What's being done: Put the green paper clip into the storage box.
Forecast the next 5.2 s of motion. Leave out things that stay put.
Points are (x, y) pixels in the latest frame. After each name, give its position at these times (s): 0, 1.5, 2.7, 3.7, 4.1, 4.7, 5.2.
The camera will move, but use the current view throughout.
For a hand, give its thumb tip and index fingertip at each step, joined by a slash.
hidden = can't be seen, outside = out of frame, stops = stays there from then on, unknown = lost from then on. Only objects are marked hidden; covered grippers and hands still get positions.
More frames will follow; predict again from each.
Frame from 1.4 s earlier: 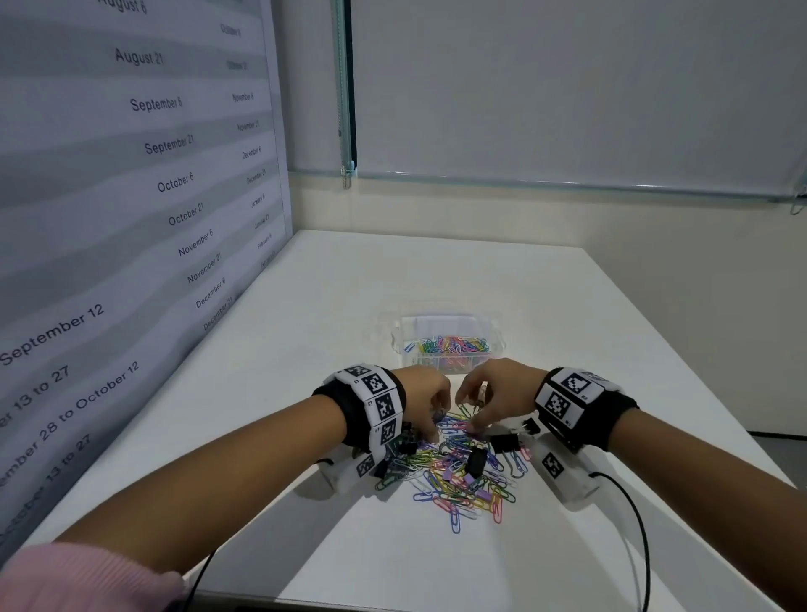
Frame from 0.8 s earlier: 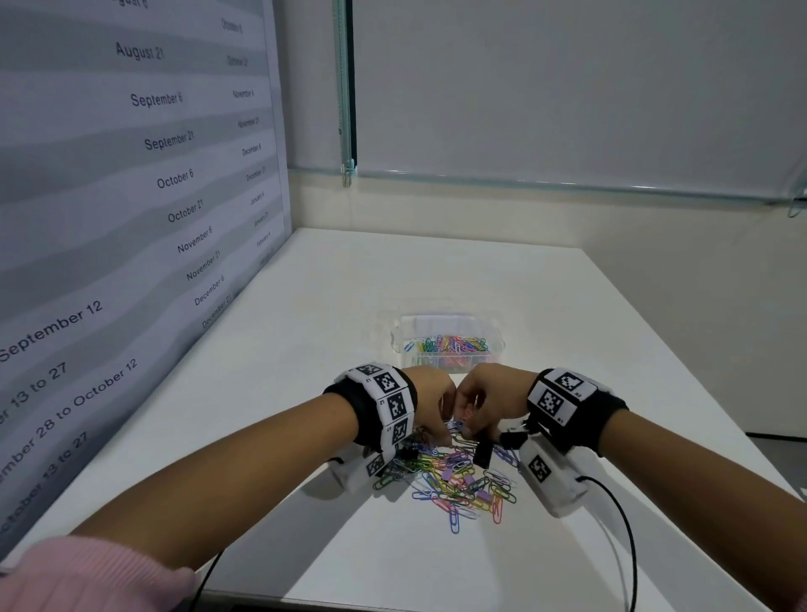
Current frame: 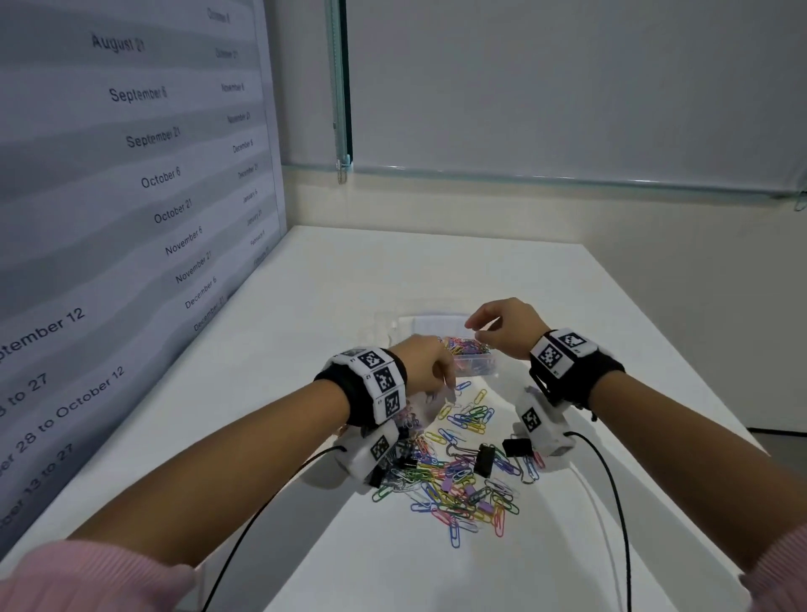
left hand: (441, 382)/(451, 385) (449, 425)/(450, 413) (440, 351)/(451, 345) (462, 487)/(463, 469) (462, 488)/(457, 479) (402, 419)/(404, 417) (379, 430)/(379, 415)
right hand: (479, 333)/(468, 329) (483, 430)/(477, 413) (494, 364)/(478, 361) (539, 426)/(543, 417) (566, 421)/(562, 431) (558, 467)/(553, 457) (473, 496)/(461, 481)

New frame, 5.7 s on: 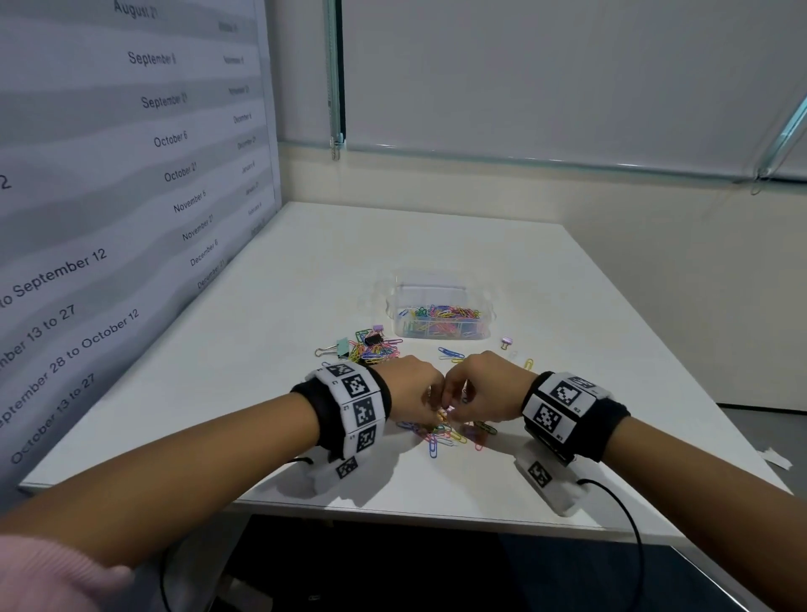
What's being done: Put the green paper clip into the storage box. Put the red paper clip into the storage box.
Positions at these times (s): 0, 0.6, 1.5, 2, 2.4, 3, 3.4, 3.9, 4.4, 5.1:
bunch of colored paper clips: hidden hidden hidden hidden hidden (421, 401) (433, 396) (437, 310) hidden hidden
left hand: (440, 414)/(437, 404) (438, 416)/(433, 409) (432, 418)/(441, 400) (411, 396)/(427, 382) (395, 414)/(408, 371) (429, 435)/(432, 397) (436, 403)/(438, 393) (432, 310)/(430, 306) (418, 324)/(433, 316) (393, 398)/(406, 386)
right hand: (452, 414)/(445, 404) (482, 380)/(481, 381) (477, 431)/(474, 425) (508, 397)/(508, 392) (463, 453)/(436, 368) (448, 416)/(445, 406) (468, 342)/(464, 337) (454, 326)/(451, 319) (470, 336)/(460, 324) (443, 396)/(434, 386)

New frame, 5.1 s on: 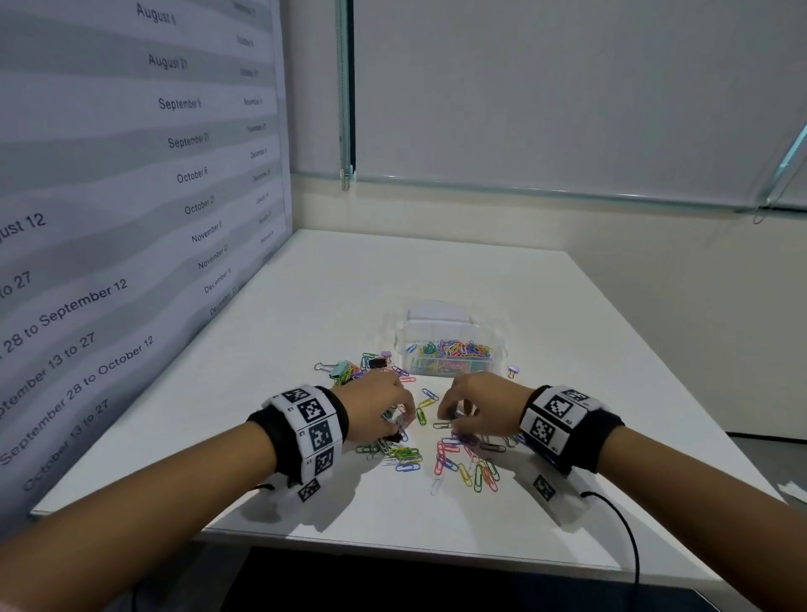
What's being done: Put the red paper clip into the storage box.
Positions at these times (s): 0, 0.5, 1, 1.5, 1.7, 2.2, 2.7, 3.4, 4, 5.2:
bunch of colored paper clips: hidden hidden (459, 425) (473, 329) hidden hidden hidden hidden hidden hidden
left hand: (400, 427)/(414, 415) (412, 430)/(416, 418) (399, 416)/(410, 404) (424, 446)/(439, 428) (434, 426)/(444, 419) (439, 333)/(451, 338) (431, 343)/(442, 351) (397, 391)/(392, 389) (421, 466)/(435, 437) (429, 412)/(438, 411)
right hand: (450, 426)/(441, 416) (442, 470)/(429, 426) (462, 436)/(459, 429) (475, 339)/(474, 332) (479, 322)/(472, 314) (480, 381)/(469, 377) (458, 406)/(451, 409) (440, 435)/(421, 431) (472, 476)/(441, 448) (465, 437)/(458, 428)

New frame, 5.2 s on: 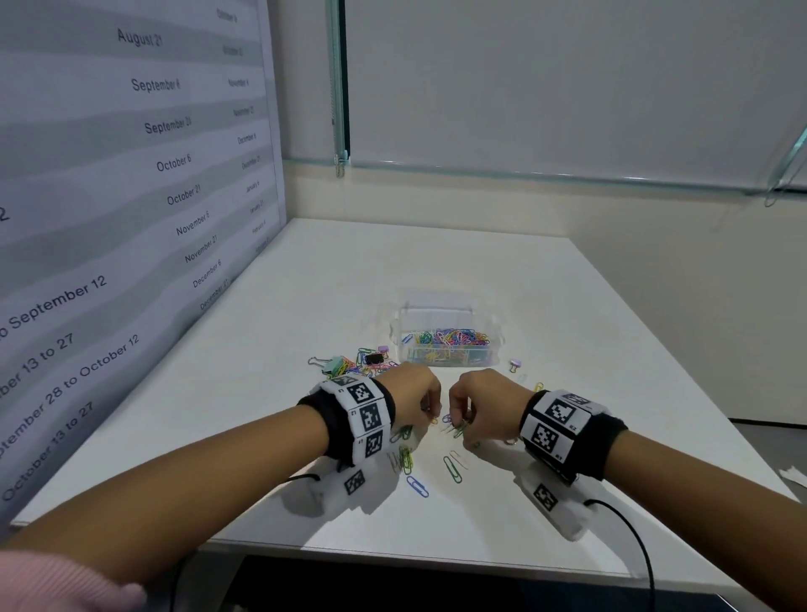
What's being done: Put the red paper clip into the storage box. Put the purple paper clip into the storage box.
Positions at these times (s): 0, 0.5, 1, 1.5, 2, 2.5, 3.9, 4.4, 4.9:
mint green binder clip: (333, 365) (333, 365) (333, 365) (333, 365) (333, 365) (333, 365) hidden (359, 368) hidden
left hand: (427, 410)/(437, 409) (430, 322)/(443, 319) (436, 354)/(437, 343) (427, 458)/(429, 410) (426, 464)/(428, 422) (430, 444)/(431, 434) (360, 377)/(362, 367) (411, 448)/(423, 394) (364, 371)/(376, 361)
right hand: (465, 436)/(458, 427) (464, 367)/(454, 365) (458, 371)/(449, 372) (445, 428)/(438, 433) (452, 481)/(435, 421) (461, 451)/(455, 442) (395, 387)/(383, 380) (432, 407)/(427, 403) (399, 377)/(389, 372)

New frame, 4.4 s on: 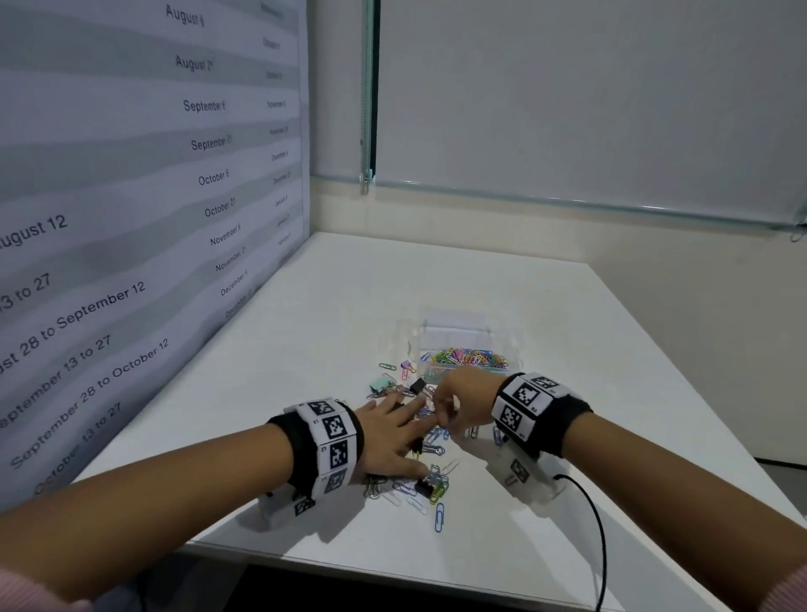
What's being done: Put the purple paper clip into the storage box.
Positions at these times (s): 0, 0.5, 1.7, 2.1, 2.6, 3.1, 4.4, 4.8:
black binder clip: hidden (402, 416) (405, 397) hidden hidden hidden hidden hidden
left hand: (427, 468)/(440, 414) (383, 387)/(394, 377) (415, 408)/(405, 391) (361, 383)/(344, 383) (403, 416)/(411, 406) (426, 428)/(419, 419) (427, 414)/(432, 409) (407, 376)/(415, 387)
right hand: (449, 427)/(444, 423) (417, 395)/(407, 389) (516, 390)/(518, 384) (460, 428)/(462, 421) (498, 413)/(492, 401) (504, 414)/(501, 408) (464, 414)/(458, 412) (491, 383)/(498, 390)

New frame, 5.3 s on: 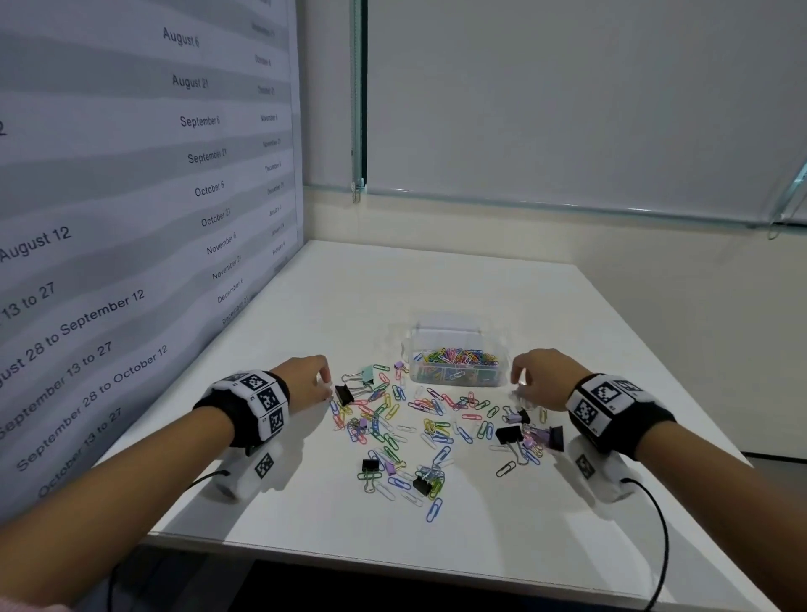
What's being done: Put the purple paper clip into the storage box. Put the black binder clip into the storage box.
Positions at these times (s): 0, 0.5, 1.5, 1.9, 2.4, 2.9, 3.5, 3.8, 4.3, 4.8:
red paper clip: hidden hidden hidden hidden hidden hidden hidden hidden (450, 451) (470, 387)
left hand: (331, 387)/(325, 381) (370, 435)/(373, 419) (363, 395)/(359, 397) (332, 382)/(329, 380) (364, 452)/(353, 398) (379, 435)/(395, 414) (429, 370)/(436, 366) (446, 332)/(452, 327) (441, 462)/(436, 412) (430, 435)/(437, 431)
right hand: (517, 386)/(513, 383) (417, 417)/(430, 399) (457, 358)/(447, 359) (460, 346)/(443, 352) (395, 446)/(378, 385) (420, 425)/(409, 429) (471, 345)/(460, 346) (467, 425)/(459, 402) (458, 453)/(454, 440) (472, 392)/(466, 389)

